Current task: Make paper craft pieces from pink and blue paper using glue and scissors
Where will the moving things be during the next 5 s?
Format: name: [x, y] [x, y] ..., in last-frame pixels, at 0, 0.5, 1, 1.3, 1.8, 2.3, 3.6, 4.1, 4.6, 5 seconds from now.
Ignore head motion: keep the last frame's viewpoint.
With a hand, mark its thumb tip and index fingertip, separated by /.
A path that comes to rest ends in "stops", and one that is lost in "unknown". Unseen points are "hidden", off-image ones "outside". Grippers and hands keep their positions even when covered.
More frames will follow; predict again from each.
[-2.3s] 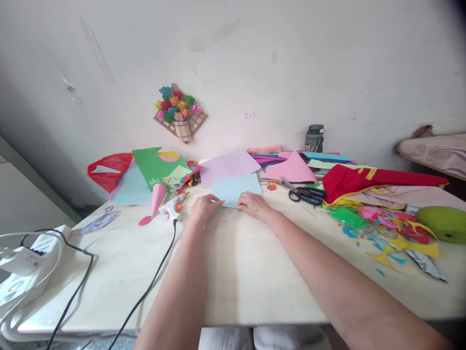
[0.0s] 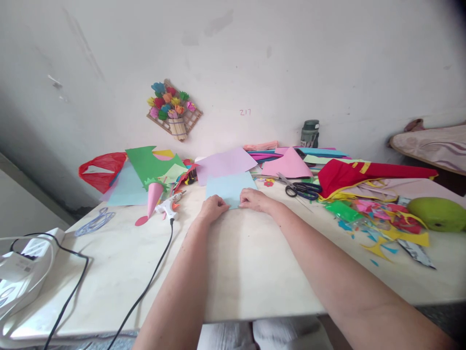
left hand: [228, 206]/[224, 208] [227, 207]/[223, 208] [231, 203]/[228, 188] [237, 203]/[233, 191] unknown
right hand: [241, 206]/[243, 205] [240, 207]/[244, 207] [240, 207]/[243, 206] [242, 206]/[244, 208] [247, 206]/[247, 206] [247, 207]/[249, 206] [257, 206]/[257, 205] [259, 205]/[262, 204] [262, 204]/[267, 201] [262, 195]/[266, 196]

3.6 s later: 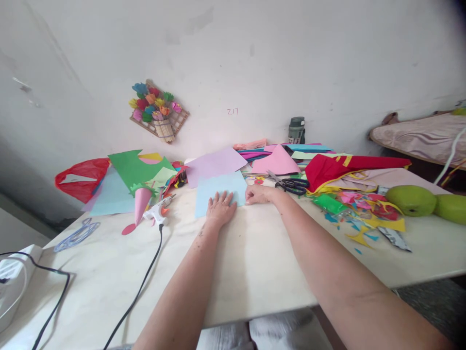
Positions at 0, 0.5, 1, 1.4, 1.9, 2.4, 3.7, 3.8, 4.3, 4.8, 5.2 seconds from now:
right hand: [248, 205]/[248, 204] [250, 204]/[252, 203] [253, 203]/[258, 199] [252, 194]/[256, 195] [251, 203]/[253, 202] [252, 204]/[253, 203] [247, 203]/[249, 202] [247, 203]/[249, 202] [248, 203]/[249, 201] [250, 204]/[251, 203] [253, 203]/[254, 202]

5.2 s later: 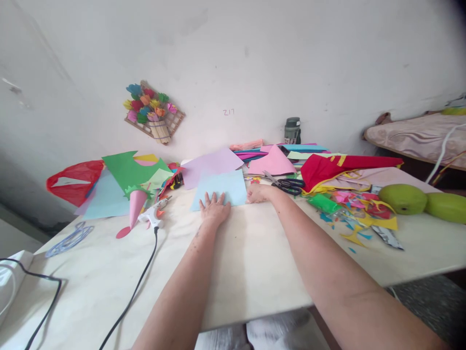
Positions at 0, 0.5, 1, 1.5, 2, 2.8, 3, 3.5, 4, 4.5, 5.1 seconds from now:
left hand: [229, 203]/[223, 194] [231, 201]/[222, 193] [208, 203]/[206, 203] [211, 209]/[207, 212] [208, 212]/[205, 213] [206, 212]/[204, 213] [206, 210]/[204, 212] [206, 210]/[202, 214] [211, 209]/[203, 205] [211, 210]/[200, 205] [210, 209]/[200, 199]
right hand: [250, 204]/[250, 203] [226, 193]/[227, 197] [223, 205]/[226, 205] [219, 207]/[227, 206] [218, 208]/[226, 205] [217, 209]/[226, 205] [214, 209]/[226, 205] [213, 211]/[226, 204] [215, 210]/[226, 204] [218, 211]/[227, 205] [228, 208]/[238, 201]

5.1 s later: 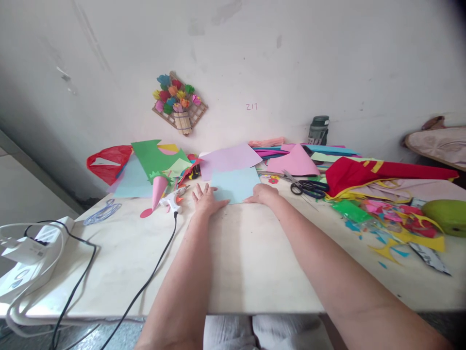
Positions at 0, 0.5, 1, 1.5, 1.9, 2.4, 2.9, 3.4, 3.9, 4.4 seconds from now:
left hand: [226, 202]/[216, 191] [229, 202]/[224, 192] [228, 202]/[223, 190] [203, 202]/[208, 195] [215, 206]/[216, 203] [216, 206]/[215, 205] [216, 207]/[215, 205] [215, 205]/[213, 204] [214, 205]/[213, 205] [217, 202]/[216, 190]
right hand: [244, 203]/[255, 197] [247, 209]/[234, 211] [238, 203]/[222, 196] [228, 208]/[217, 202] [234, 205]/[225, 204] [226, 204]/[226, 204] [223, 202]/[225, 204] stops

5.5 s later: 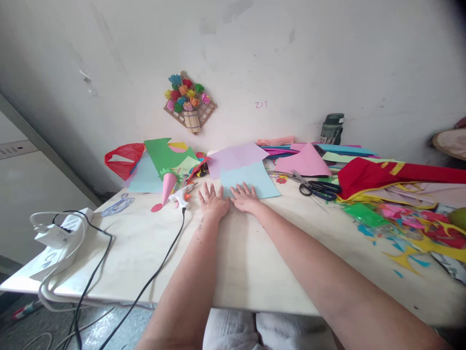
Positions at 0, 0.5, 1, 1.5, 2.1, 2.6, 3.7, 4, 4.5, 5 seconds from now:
left hand: [229, 197]/[222, 187] [228, 199]/[222, 188] [231, 194]/[230, 180] [237, 197]/[234, 188] [240, 196]/[233, 187] [238, 195]/[231, 187] [255, 196]/[257, 196] stops
right hand: [232, 198]/[231, 187] [243, 199]/[243, 186] [239, 197]/[239, 188] [242, 197]/[242, 187] [264, 196]/[261, 186] [272, 198]/[267, 187] [269, 192]/[266, 184] [266, 196]/[264, 195] [267, 194]/[264, 198] [272, 196]/[269, 193]

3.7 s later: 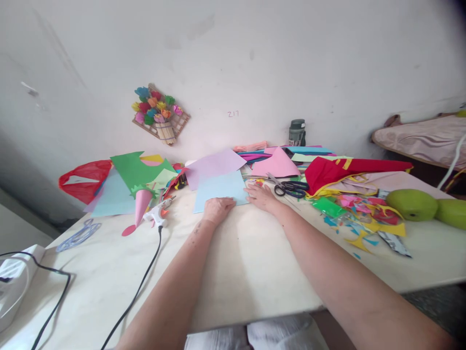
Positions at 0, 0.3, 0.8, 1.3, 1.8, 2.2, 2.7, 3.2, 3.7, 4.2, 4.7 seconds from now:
right hand: [248, 198]/[244, 190] [244, 202]/[243, 202] [245, 200]/[243, 204] [250, 201]/[247, 199] [249, 201]/[248, 203] [251, 199]/[248, 202] [248, 201]/[246, 200] [240, 201]/[240, 201] [238, 202]/[239, 201] stops

